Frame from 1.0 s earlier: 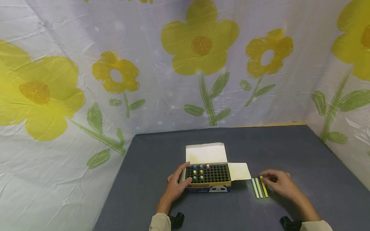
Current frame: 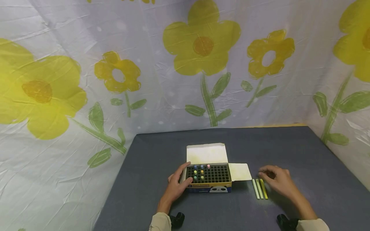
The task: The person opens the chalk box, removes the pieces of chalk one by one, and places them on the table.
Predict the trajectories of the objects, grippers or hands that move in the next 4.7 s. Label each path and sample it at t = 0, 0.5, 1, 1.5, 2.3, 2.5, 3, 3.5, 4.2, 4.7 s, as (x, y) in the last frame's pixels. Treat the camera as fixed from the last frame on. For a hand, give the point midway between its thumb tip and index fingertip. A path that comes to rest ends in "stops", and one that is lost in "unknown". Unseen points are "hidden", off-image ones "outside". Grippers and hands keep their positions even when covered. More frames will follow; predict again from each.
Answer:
right hand: (254, 172) (244, 163) (229, 163) (217, 167) (201, 175) (200, 177) (199, 178) (199, 178) (198, 175) (200, 167)

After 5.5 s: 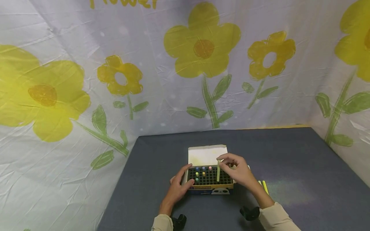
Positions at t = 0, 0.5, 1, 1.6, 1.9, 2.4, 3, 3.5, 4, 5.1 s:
green chalk stick: (219, 171) (232, 171) (253, 173) (272, 186) (274, 189) (273, 191) stops
right hand: (215, 162) (230, 162) (249, 164) (265, 175) (265, 178) (263, 181) (263, 182) (262, 177) (250, 167) (214, 167)

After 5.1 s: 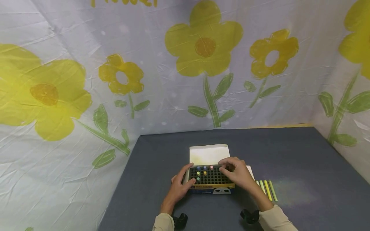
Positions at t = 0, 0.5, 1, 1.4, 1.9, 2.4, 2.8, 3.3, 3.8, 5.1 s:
pink chalk stick: (212, 167) (212, 167) (211, 167) (211, 167) (211, 167) (212, 165) (213, 163) (219, 163) (232, 167) (274, 183)
right hand: (215, 167) (209, 168) (207, 168) (207, 168) (207, 166) (208, 163) (210, 158) (217, 155) (230, 158) (267, 172)

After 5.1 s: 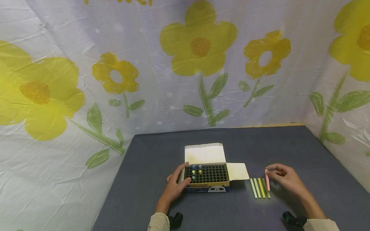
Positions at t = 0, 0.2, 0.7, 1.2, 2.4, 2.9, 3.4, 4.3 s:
pink chalk stick: (268, 180) (270, 184) (271, 187) stops
right hand: (261, 170) (263, 173) (263, 177) (263, 178) (245, 164) (227, 164) (213, 166) (198, 172)

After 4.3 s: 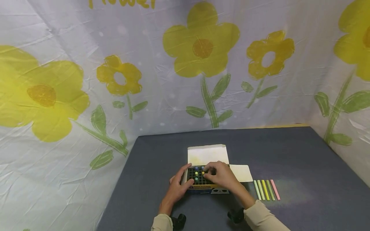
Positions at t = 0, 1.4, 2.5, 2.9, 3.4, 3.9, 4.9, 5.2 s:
orange-yellow chalk stick: (204, 173) (202, 172) (207, 170) (215, 170) (230, 171) (253, 171) (279, 185) (279, 188)
right hand: (201, 173) (198, 171) (204, 162) (213, 161) (227, 161) (250, 162) (270, 175) (270, 178)

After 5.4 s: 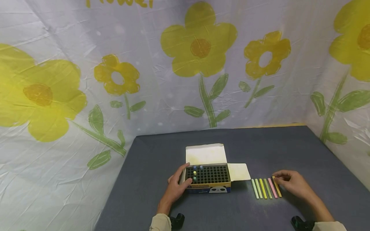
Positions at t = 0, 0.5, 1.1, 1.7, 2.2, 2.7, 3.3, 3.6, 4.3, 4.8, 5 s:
right hand: (268, 177) (267, 179) (265, 173) (250, 163) (232, 162) (222, 162) (207, 166) (202, 167) (198, 167) stops

